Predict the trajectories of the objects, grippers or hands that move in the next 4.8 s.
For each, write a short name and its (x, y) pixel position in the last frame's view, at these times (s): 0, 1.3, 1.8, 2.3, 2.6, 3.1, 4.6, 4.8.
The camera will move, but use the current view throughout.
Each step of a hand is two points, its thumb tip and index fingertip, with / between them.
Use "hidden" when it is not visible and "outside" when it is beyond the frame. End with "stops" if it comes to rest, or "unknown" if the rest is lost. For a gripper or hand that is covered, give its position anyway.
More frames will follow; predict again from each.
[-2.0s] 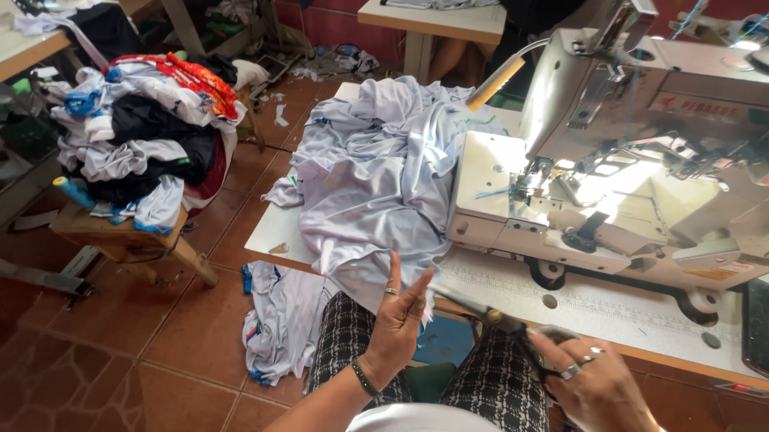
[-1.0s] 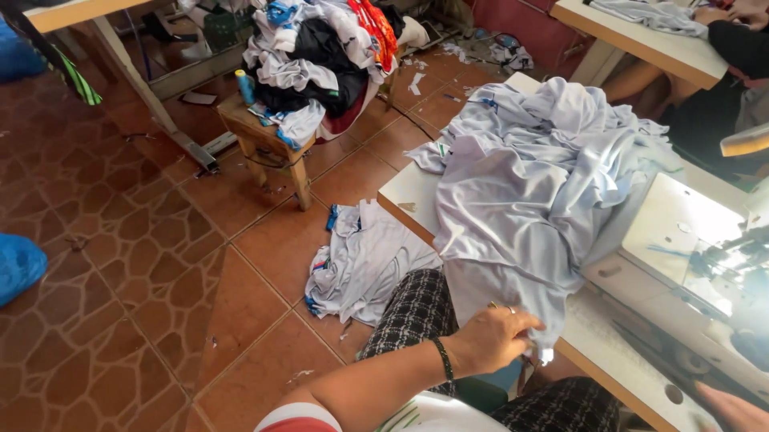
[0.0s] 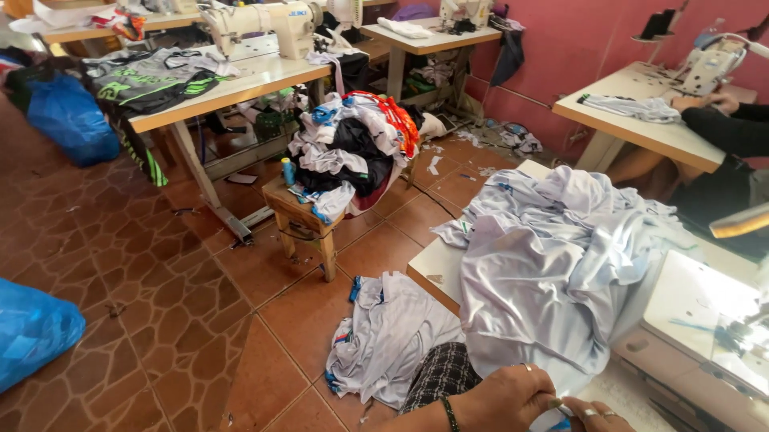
white shirt with blue cuffs: (535, 282) (548, 288) (543, 298) (536, 307) (542, 312) (551, 297) (579, 258) (574, 258)
left hand: (556, 400)/(552, 396) (543, 361)/(557, 371) (562, 397)/(573, 390) (547, 426)/(540, 426) outside/(578, 426) (608, 348)/(605, 350) (714, 309)/(703, 301) (697, 305)/(694, 294)
right hand: (573, 412)/(566, 396) (630, 384)/(592, 365) (589, 415)/(582, 426) outside outside (641, 404)/(624, 404) (757, 388)/(754, 372) (757, 391)/(754, 374)

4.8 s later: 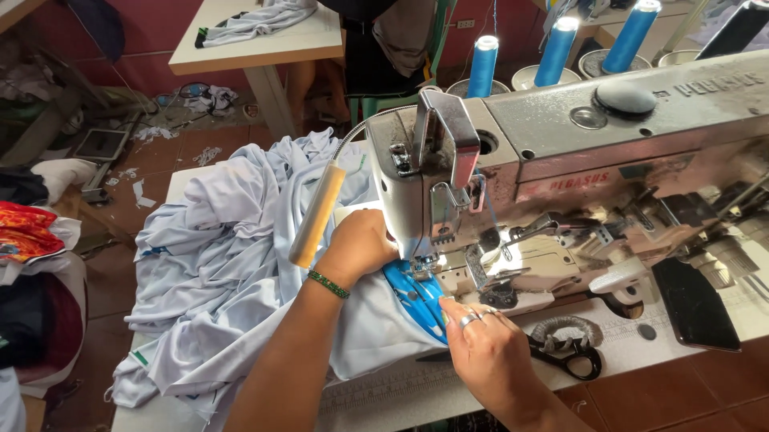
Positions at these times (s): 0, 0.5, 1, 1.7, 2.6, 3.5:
white shirt with blue cuffs: (246, 330) (257, 351) (261, 354) (296, 386) (304, 399) (279, 352)
left hand: (383, 248)/(372, 244) (324, 372)/(302, 345) (398, 296)/(375, 286) (408, 349)/(363, 340) (406, 380)/(374, 363) (430, 382)/(422, 323)
right hand: (452, 319)/(442, 301) (449, 315)/(438, 300) (450, 309)/(450, 304) (472, 364)/(461, 334) (428, 301)/(409, 297) (462, 369)/(452, 363)

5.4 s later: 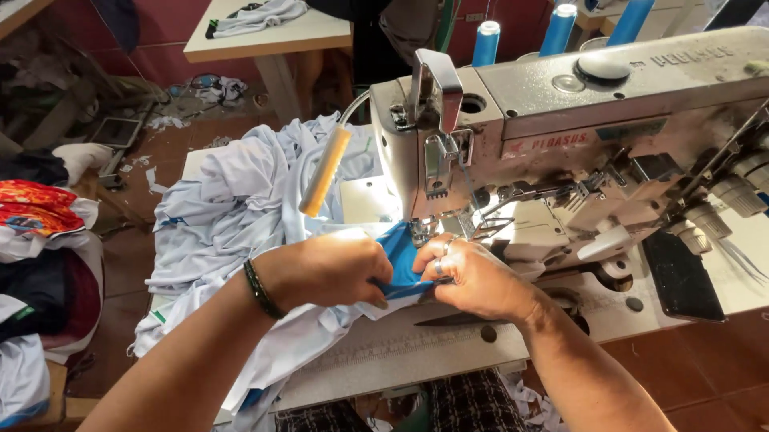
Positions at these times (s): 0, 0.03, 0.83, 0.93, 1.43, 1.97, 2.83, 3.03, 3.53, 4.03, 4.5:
white shirt with blue cuffs: (288, 330) (288, 329) (264, 297) (242, 295) (271, 280) (270, 285) (274, 285) (269, 293) (270, 288) (275, 290) (277, 287)
left hand: (382, 300)/(378, 296) (389, 310)/(387, 305) (413, 311)/(411, 257) (411, 311)/(407, 259) (413, 298)/(414, 251) (408, 272)/(401, 285) (391, 269)/(388, 275) (416, 306)/(391, 326) (381, 267)/(371, 287) (421, 345)/(397, 347) (420, 341)/(397, 341)
right hand: (433, 292)/(428, 291) (429, 295)/(426, 295) (424, 315)/(418, 308) (424, 316)/(419, 310) (451, 294)/(438, 278) (440, 304)/(430, 291) (427, 312)/(422, 306) (430, 311)/(419, 300) (432, 302)/(425, 299) (431, 314)/(423, 311) (432, 318)/(421, 316)

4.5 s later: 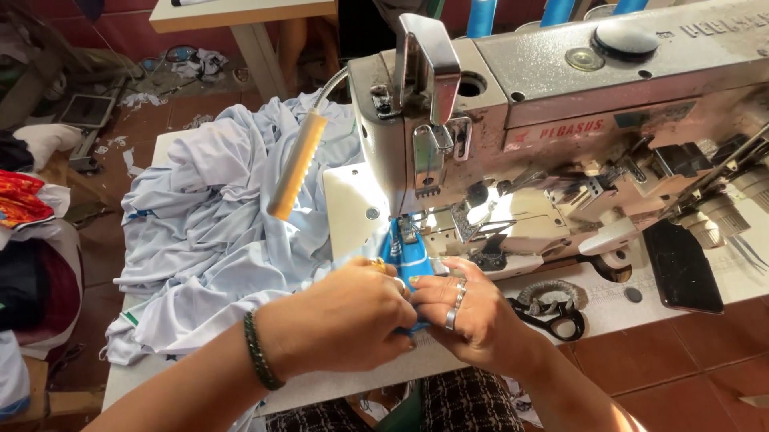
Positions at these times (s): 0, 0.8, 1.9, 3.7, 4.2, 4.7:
white shirt with blue cuffs: (250, 288) (246, 280) (261, 304) (244, 298) (245, 296) (237, 326)
left hand: (409, 340)/(384, 340) (404, 319)/(397, 292) (398, 304)/(435, 269) (411, 285)/(417, 255) (406, 282)/(419, 254) (398, 263)/(412, 240)
right hand: (421, 317)/(410, 315) (428, 305)/(416, 297) (452, 303)/(446, 301) unknown

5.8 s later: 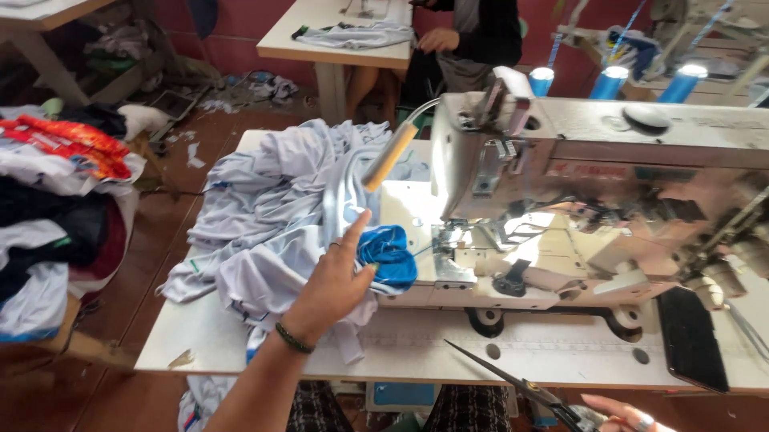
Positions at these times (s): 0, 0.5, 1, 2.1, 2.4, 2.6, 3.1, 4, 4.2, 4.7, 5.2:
large black tailor's scissors: hidden hidden (426, 316) (493, 358) (492, 360) (467, 337) (458, 346) outside outside outside outside
white shirt with blue cuffs: (286, 274) (282, 272) (276, 281) (288, 270) (291, 281) (291, 281) (270, 285) (279, 302) stops
left hand: (378, 267)/(372, 216) (379, 242)/(378, 242) (378, 251)/(377, 259) (403, 264)/(422, 244) (399, 264)/(407, 269) (403, 265)/(410, 272) (330, 298)/(335, 293) (257, 392)/(262, 385) (258, 392)/(262, 387) (254, 386)/(261, 388) (265, 388)/(271, 394)

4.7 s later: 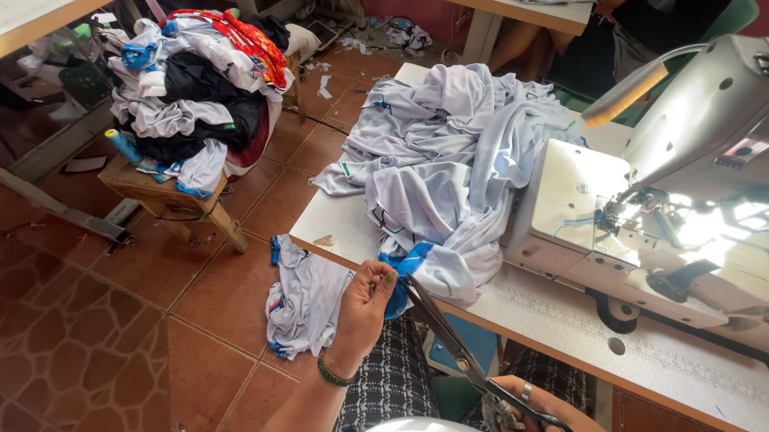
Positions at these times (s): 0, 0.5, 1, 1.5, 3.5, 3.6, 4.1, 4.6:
large black tailor's scissors: (466, 366) (454, 353) (483, 388) (539, 360) (657, 337) stops
white shirt with blue cuffs: (430, 218) (429, 219) (429, 218) (433, 218) (391, 262) (410, 204) (458, 210) (446, 202)
left hand: (393, 276)/(395, 282) (399, 283)/(401, 290) (380, 283)/(385, 290) (384, 289)/(381, 293) (323, 10)/(322, 13) (412, 6)/outside (567, 341)/(548, 326) (505, 308)/(488, 308)
right hand: (515, 426)/(484, 393) (532, 406)/(492, 403) outside/(493, 399) (606, 419)/(577, 383) (617, 363)/(604, 363) (609, 360)/(600, 353) (558, 325)/(562, 319) (551, 338)/(537, 333)

